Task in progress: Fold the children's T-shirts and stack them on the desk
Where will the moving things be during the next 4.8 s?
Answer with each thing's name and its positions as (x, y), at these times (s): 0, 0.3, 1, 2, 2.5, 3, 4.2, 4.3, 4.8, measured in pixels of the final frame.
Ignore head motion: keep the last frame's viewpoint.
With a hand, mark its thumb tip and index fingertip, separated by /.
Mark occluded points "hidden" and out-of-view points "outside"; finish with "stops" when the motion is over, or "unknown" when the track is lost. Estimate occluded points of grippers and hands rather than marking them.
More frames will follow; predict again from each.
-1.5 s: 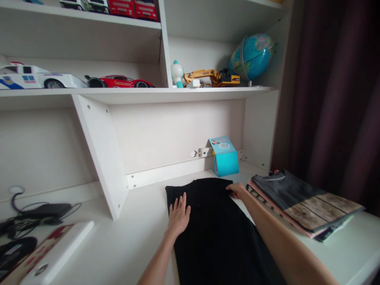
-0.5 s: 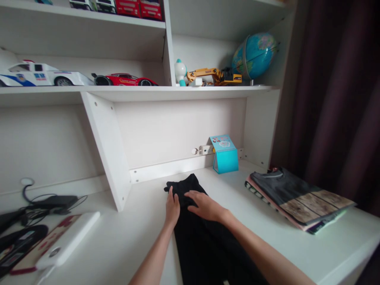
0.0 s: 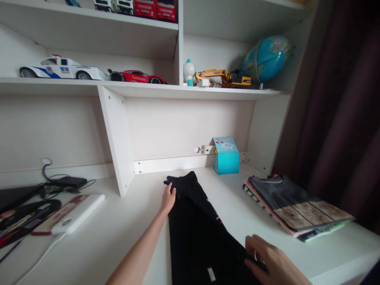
black T-shirt with colorful prints: (199, 236) (195, 227) (191, 211) (199, 242) (204, 249) (217, 252) (203, 224) stops
left hand: (174, 188)/(172, 183) (174, 189)/(171, 183) (175, 190)/(172, 183) (185, 203)/(182, 191) outside (184, 263)/(184, 240) (174, 194)/(175, 191) stops
right hand: (248, 266)/(250, 267) (219, 224)/(219, 226) (196, 175)/(199, 175) unknown

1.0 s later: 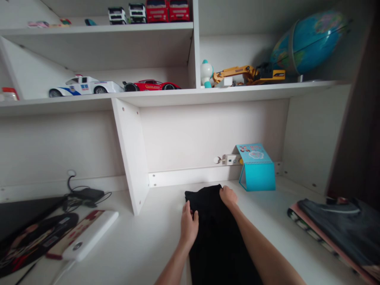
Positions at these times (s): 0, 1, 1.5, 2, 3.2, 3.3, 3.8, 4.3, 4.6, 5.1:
black T-shirt with colorful prints: (217, 241) outside outside outside (237, 267) (237, 267) (235, 262) (238, 282) (265, 233) outside
left hand: (195, 211)/(190, 201) (210, 235)/(205, 216) outside outside (194, 216)/(195, 213) (194, 216)/(195, 212) (194, 216)/(194, 213) (205, 219)/(204, 216) (211, 198)/(210, 187) (206, 255)/(213, 244)

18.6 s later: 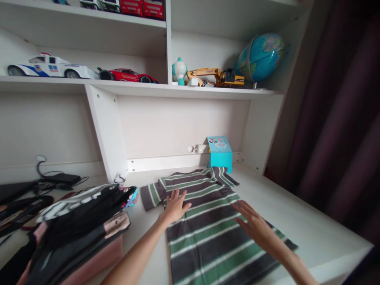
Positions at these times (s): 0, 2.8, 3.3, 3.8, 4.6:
green and gray striped T-shirt: (214, 226) (221, 224) (225, 225) (213, 221) (215, 221)
left hand: (190, 204)/(186, 192) (192, 169)/(188, 167) (190, 178)/(187, 172) (188, 197)/(186, 188) (191, 191)/(195, 194)

